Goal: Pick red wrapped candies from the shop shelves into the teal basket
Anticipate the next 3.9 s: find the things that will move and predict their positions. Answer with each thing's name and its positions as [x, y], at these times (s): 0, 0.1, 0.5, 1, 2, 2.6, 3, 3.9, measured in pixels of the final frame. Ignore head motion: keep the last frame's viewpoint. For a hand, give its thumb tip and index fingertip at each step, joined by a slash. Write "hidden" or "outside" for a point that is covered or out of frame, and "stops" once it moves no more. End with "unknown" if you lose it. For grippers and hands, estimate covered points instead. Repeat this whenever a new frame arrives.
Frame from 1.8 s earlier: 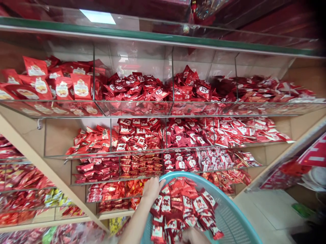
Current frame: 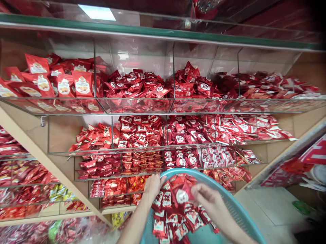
teal plastic basket: [201, 216] [203, 217] [201, 216] [201, 214] [202, 213] [201, 216] [204, 234] [207, 236]
red wrapped candy: [182, 196] [178, 229] hidden hidden hidden hidden hidden hidden
red wrapped candy: hidden hidden hidden hidden hidden [181, 134] [179, 201] outside
right hand: [193, 190]/[193, 196] [184, 216]/[189, 226] unknown

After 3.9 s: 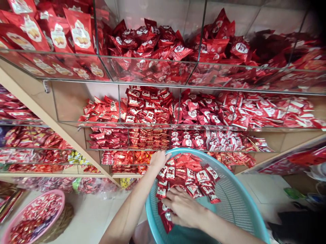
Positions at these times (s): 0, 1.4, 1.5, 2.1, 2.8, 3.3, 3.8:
teal plastic basket: [204, 203] [202, 190] [201, 190] [200, 189] [203, 198] [204, 200] [203, 201]
red wrapped candy: hidden [203, 116] [202, 116] [210, 115] [173, 180] [165, 190] [165, 192]
right hand: [170, 216]/[166, 206] [198, 118]/[202, 115] [199, 118]/[203, 115] [210, 113]/[211, 113] [179, 175]/[175, 175] [171, 189]/[167, 185] [170, 195]/[163, 186]

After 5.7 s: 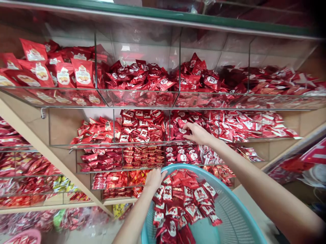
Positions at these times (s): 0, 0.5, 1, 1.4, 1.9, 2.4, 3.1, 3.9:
teal plastic basket: [202, 213] [203, 218] [206, 227] [206, 227] [207, 227] [204, 218] [200, 211] [203, 221]
red wrapped candy: [183, 130] [189, 131] [173, 220] [173, 243] [165, 234] stops
red wrapped candy: hidden hidden hidden hidden hidden hidden [181, 125] [189, 178]
right hand: [184, 135]/[182, 129] [190, 137]/[189, 130] [181, 232]/[176, 220] outside/[176, 243] outside/[169, 240] [182, 165]/[180, 162] [179, 127]/[180, 131] [204, 189]/[195, 179]

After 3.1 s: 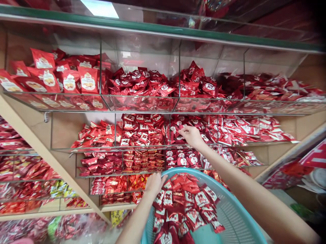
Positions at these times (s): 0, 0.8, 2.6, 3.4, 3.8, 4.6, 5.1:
teal plastic basket: [201, 217] [205, 228] [205, 225] [203, 216] [205, 219] [208, 236] [208, 234]
red wrapped candy: [181, 129] [189, 183] [198, 237] hidden hidden hidden hidden
red wrapped candy: hidden hidden hidden [177, 128] [195, 137] [198, 215] [196, 235]
right hand: [180, 131]/[181, 135] [205, 194]/[195, 183] unknown

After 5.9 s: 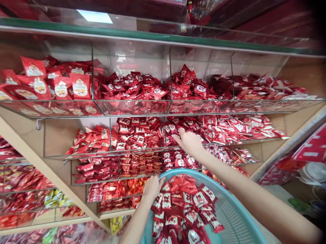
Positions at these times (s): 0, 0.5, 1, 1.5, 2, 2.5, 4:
teal plastic basket: [201, 217] [201, 217] [201, 218] [206, 234] [207, 236] [207, 236] [204, 226]
red wrapped candy: hidden hidden hidden [195, 160] [216, 227] hidden [210, 233]
right hand: [174, 136]/[180, 133] [168, 137]/[174, 134] [168, 138]/[173, 133] [198, 160]/[192, 158] [221, 236]/[213, 227] unknown

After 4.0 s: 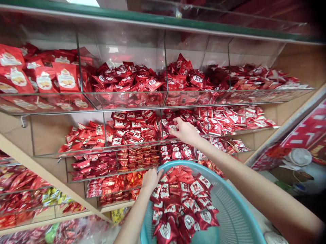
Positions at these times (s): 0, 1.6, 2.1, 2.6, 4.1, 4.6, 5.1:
teal plastic basket: [200, 211] [201, 216] [200, 210] [199, 208] [203, 219] [201, 210] [199, 205]
red wrapped candy: [172, 129] [213, 217] [214, 220] [215, 221] hidden hidden hidden
red wrapped candy: hidden hidden hidden [182, 126] [206, 220] stops
right hand: [171, 130]/[174, 121] [222, 218]/[208, 207] [189, 137]/[190, 136] [183, 128]/[185, 125] [209, 211]/[212, 214] [193, 147]/[194, 150] [178, 131]/[175, 122]

